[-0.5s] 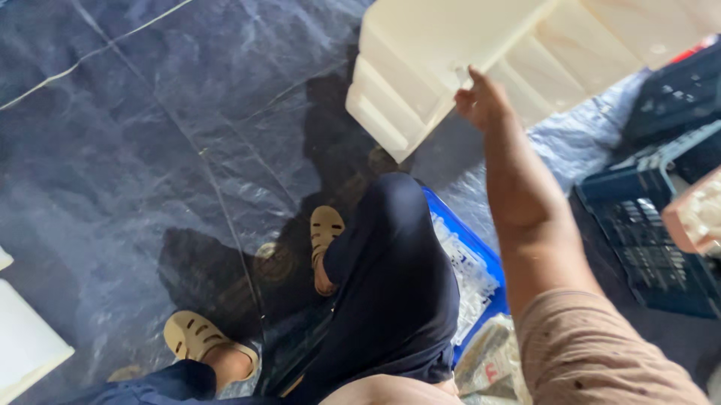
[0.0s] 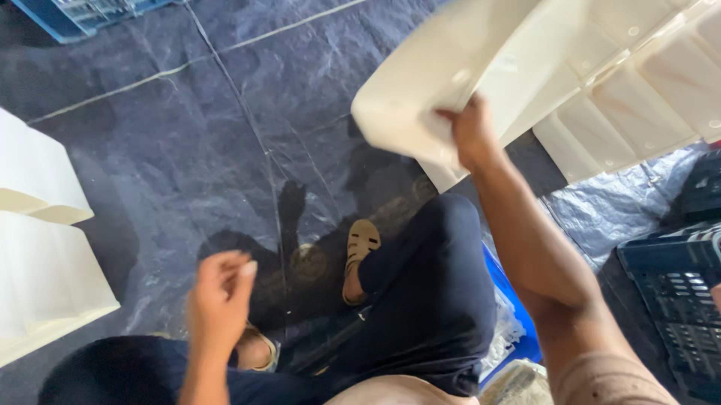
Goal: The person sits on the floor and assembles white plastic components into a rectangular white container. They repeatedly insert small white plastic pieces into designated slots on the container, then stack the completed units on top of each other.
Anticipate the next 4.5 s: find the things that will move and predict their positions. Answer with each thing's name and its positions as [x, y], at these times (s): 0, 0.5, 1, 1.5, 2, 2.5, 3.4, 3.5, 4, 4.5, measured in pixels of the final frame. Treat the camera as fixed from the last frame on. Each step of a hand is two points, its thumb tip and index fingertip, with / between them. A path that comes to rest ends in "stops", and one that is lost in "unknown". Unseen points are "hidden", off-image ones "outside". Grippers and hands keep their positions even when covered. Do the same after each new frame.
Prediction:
white plastic cistern tank: [451, 79] [255, 232] [256, 236] [242, 229] [252, 224] [232, 230] [263, 233] [263, 236] [277, 242] [258, 246]
left hand: [244, 268]/[229, 257] [239, 249]/[240, 247] [259, 261]/[258, 266] [261, 260]/[243, 221] [240, 272]/[224, 253] [211, 278]/[202, 270] [229, 266]/[223, 262] [226, 270]/[222, 262] [245, 293]/[246, 284] [283, 281]/[283, 268]
right hand: [445, 105]/[447, 86] [360, 236]/[353, 236] [354, 221]/[353, 221] [357, 228]/[356, 229] unknown

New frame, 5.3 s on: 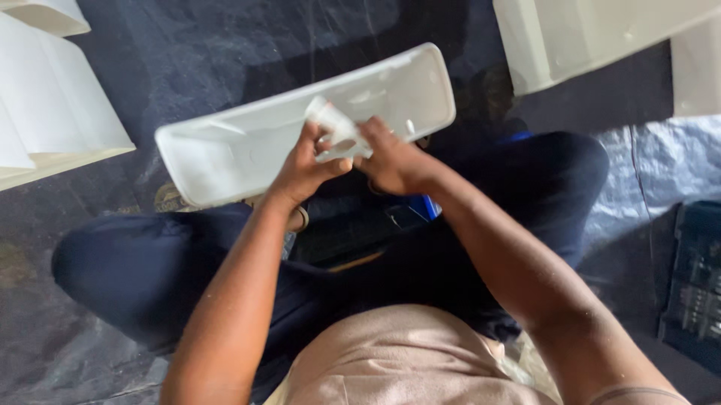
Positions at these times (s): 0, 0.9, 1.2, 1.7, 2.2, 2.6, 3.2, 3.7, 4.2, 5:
white plastic cistern tank: [299, 126] [305, 139] [306, 134] [305, 130] [320, 123] [296, 122] [307, 113] [305, 111] [277, 111] [267, 120]
white plastic lever arm: [336, 124] [309, 171] [299, 163] [292, 150] [263, 159] [280, 127] [279, 128] [281, 102] [363, 70] [328, 108]
white plastic flush handle: [351, 141] hidden hidden hidden [274, 141] [305, 142] [298, 150] [457, 71] [400, 102] [385, 101]
left hand: [349, 165]/[336, 126] [320, 164]/[320, 165] [312, 154]/[312, 155] [304, 143]/[299, 141] [257, 133]/[258, 130] [292, 118]/[293, 122] [278, 114]/[291, 112] [293, 104]/[282, 90] [374, 74]/[376, 40] [329, 126]/[336, 98]
right hand: [361, 158]/[356, 130] [335, 160]/[331, 149] [321, 154]/[325, 134] [348, 150]/[350, 143] [559, 397]/outside [524, 180]/[522, 166] [304, 144]/[304, 130] [465, 71]/[459, 72] [404, 100]/[411, 90] [397, 102]/[400, 89]

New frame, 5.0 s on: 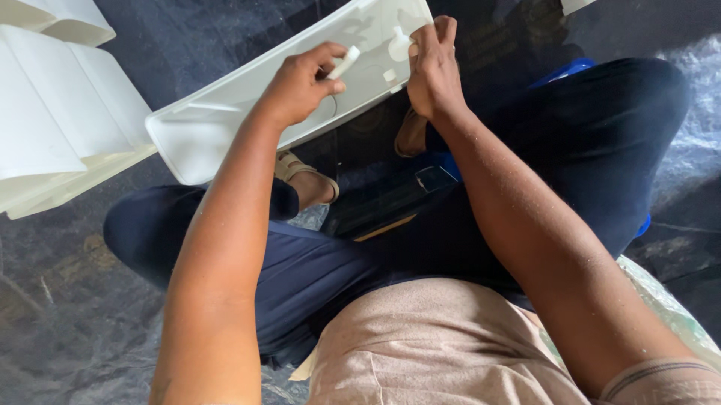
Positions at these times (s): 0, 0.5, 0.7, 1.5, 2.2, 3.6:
white plastic lever arm: [340, 65] [368, 70] [363, 75] [370, 81] [375, 89] [353, 96]
white plastic flush handle: [401, 46] [396, 58] [405, 92] [412, 135] [418, 103] [414, 97]
left hand: [344, 85]/[347, 53] [364, 74]/[374, 52] [365, 75]/[371, 59] [366, 84]/[376, 71] [373, 90]/[386, 75] [394, 79]/[394, 72]
right hand: [414, 45]/[415, 29] [409, 55]/[403, 44] [415, 91]/[410, 80] [427, 144]/[422, 134] [415, 97]/[420, 91] [426, 86]/[419, 89]

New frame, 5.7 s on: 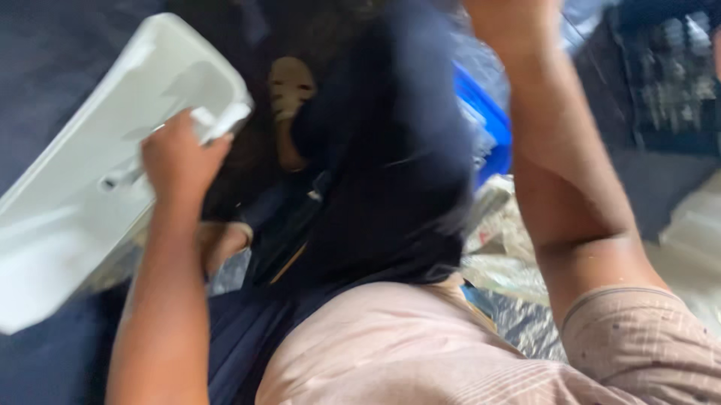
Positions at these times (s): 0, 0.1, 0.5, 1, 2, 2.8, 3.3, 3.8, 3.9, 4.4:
white plastic cistern tank: [107, 169] [115, 168] [113, 167] [115, 174] [149, 152] [143, 168] [111, 191] [115, 180] [114, 180] [112, 187]
white plastic lever arm: [169, 144] [161, 145] [171, 143] [180, 151] [196, 150] [202, 150] [175, 167] [177, 154] stops
white plastic flush handle: [229, 118] [220, 121] [213, 137] [227, 142] hidden hidden [247, 129] [246, 114] stops
small white plastic clip: hidden hidden hidden hidden hidden hidden outside [207, 94] [209, 92] [205, 96]
left hand: [227, 138]/[195, 118] [218, 141]/[181, 117] [212, 156]/[174, 135] [226, 159]/[188, 134] [236, 171]/[199, 145] [235, 162]/[207, 143] [244, 146]/[210, 125] [246, 127]/[209, 113] [248, 128]/[213, 112] [241, 127]/[208, 108]

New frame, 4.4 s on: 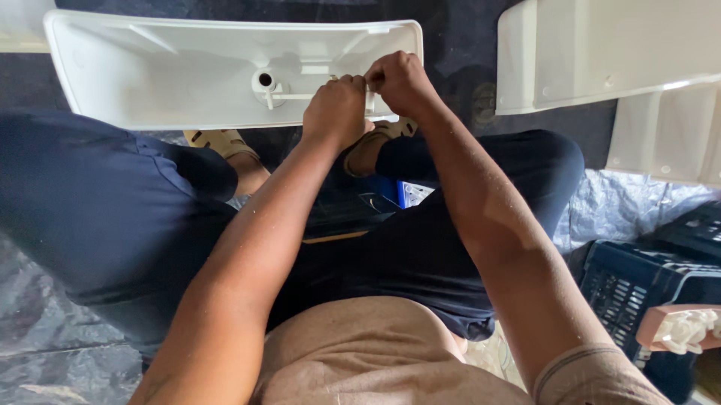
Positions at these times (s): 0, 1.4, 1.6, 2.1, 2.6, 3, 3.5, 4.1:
white plastic cistern tank: [237, 72] [234, 73] [230, 70] [231, 57] [241, 74] [239, 81] [237, 81] [251, 74]
white plastic lever arm: [309, 97] [300, 99] [294, 100] [289, 97] [293, 104] [294, 105] [298, 111] hidden
white plastic flush handle: [381, 117] [364, 118] [361, 120] [361, 120] [362, 122] [364, 126] [371, 130] [376, 132]
left hand: [367, 123]/[359, 92] [352, 116]/[350, 92] [351, 119]/[346, 98] [345, 120]/[339, 106] [343, 114]/[343, 110] [343, 117]/[345, 114] [348, 122]/[348, 124] [361, 151]/[351, 138]
right hand: [365, 82]/[362, 76] [364, 124]/[371, 91] [364, 128]/[368, 97] [355, 127]/[365, 97] [360, 130]/[368, 95] [363, 131]/[367, 100] [367, 144]/[374, 108] [368, 153]/[375, 117]

